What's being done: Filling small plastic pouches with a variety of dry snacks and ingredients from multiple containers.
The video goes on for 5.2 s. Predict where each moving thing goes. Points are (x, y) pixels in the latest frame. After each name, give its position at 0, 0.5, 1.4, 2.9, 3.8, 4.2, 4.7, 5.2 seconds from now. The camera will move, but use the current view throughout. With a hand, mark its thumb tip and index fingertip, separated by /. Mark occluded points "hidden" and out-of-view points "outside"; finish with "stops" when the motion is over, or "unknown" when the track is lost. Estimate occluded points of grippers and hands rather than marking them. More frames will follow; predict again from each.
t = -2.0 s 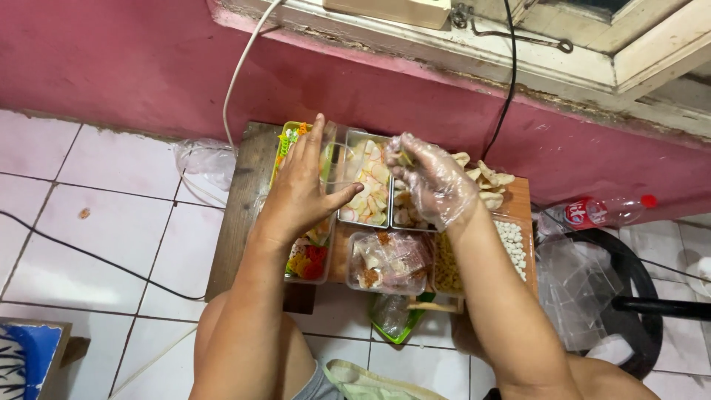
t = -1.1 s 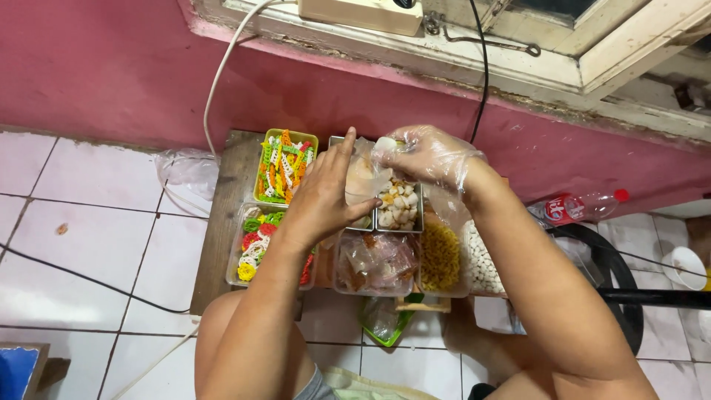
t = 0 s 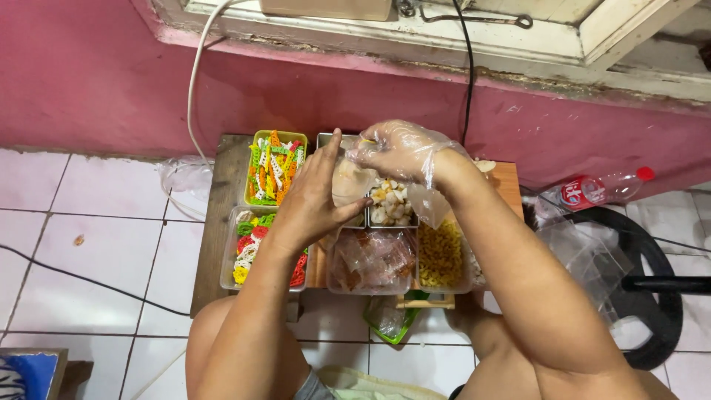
clear plastic pouch with cup funnel: (351, 178) (349, 176) (308, 160) (324, 169) (332, 174) (332, 177) (307, 162) (306, 163)
round pink-edged cracker: hidden hidden hidden (351, 125) (336, 175) (332, 171) hidden hidden
left hand: (365, 205)/(337, 131) (369, 203)/(337, 130) (335, 179)/(279, 114) (335, 198)/(299, 129) (342, 201)/(317, 130) (343, 203)/(317, 133) (329, 184)/(285, 118) (329, 182)/(283, 119)
right hand: (359, 159)/(360, 153) (366, 161)/(361, 153) (363, 167)/(357, 158) (355, 131)/(351, 114) (348, 170)/(339, 161) (350, 168)/(338, 161) (350, 148)/(350, 135) (352, 209)/(350, 193)

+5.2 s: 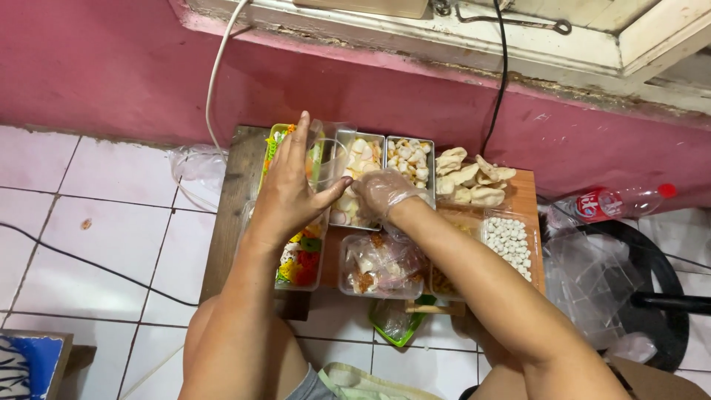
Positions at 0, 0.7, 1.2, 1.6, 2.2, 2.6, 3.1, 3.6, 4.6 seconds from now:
clear plastic pouch with cup funnel: (324, 163) (328, 163) (336, 167) (347, 170) (347, 172) (350, 175) (334, 195) (281, 255) (462, 259)
round pink-edged cracker: hidden hidden (378, 130) (357, 148) hidden hidden hidden hidden hidden
left hand: (347, 184)/(304, 117) (349, 185)/(310, 116) (351, 190)/(314, 121) (362, 197)/(332, 126) (362, 199)/(332, 126) (365, 202)/(335, 128) (352, 221)/(313, 142) (305, 270)/(246, 195) (481, 293)/(443, 202)
right hand: (364, 210)/(362, 194) (365, 200)/(363, 193) (385, 131)/(384, 119) (361, 150)/(359, 141) (358, 154)/(364, 147) (358, 156)/(367, 150) (407, 127)/(407, 120) (383, 139)/(378, 130) (513, 243)/(496, 228)

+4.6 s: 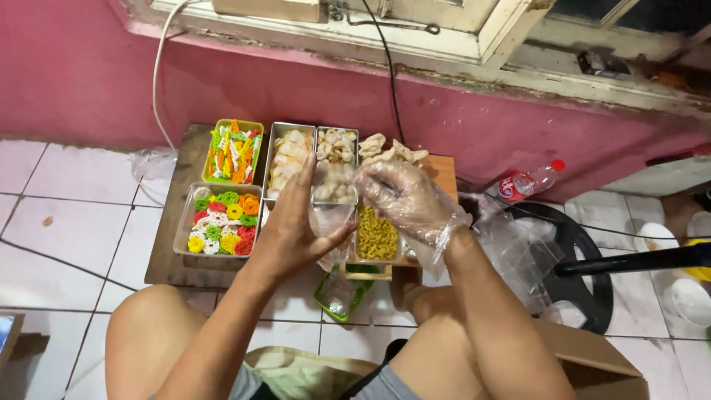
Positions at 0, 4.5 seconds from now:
clear plastic pouch with cup funnel: (332, 200) (398, 179)
left hand: (352, 229)/(311, 154) (305, 307)/(333, 273)
right hand: (360, 181)/(356, 176) (422, 186)/(411, 174)

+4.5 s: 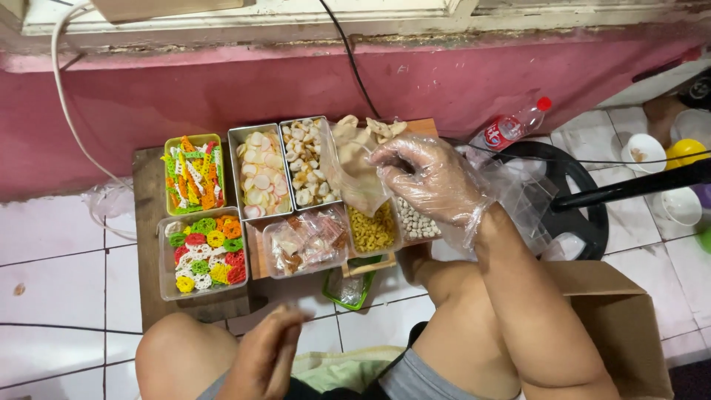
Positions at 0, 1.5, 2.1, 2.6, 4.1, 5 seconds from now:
clear plastic pouch with cup funnel: (361, 172) (289, 303) (285, 293) (249, 285) (258, 287) (275, 283)
left hand: (296, 333)/(316, 291) (320, 324)/(248, 279) (314, 310)/(248, 265) (270, 302)/(208, 256) (279, 307)/(220, 258) (304, 301)/(246, 256)
right hand: (391, 174)/(374, 163) (345, 185)/(338, 174) (314, 205)/(297, 179) (302, 195)/(305, 186) (325, 183)/(321, 165) (307, 202)/(304, 188)

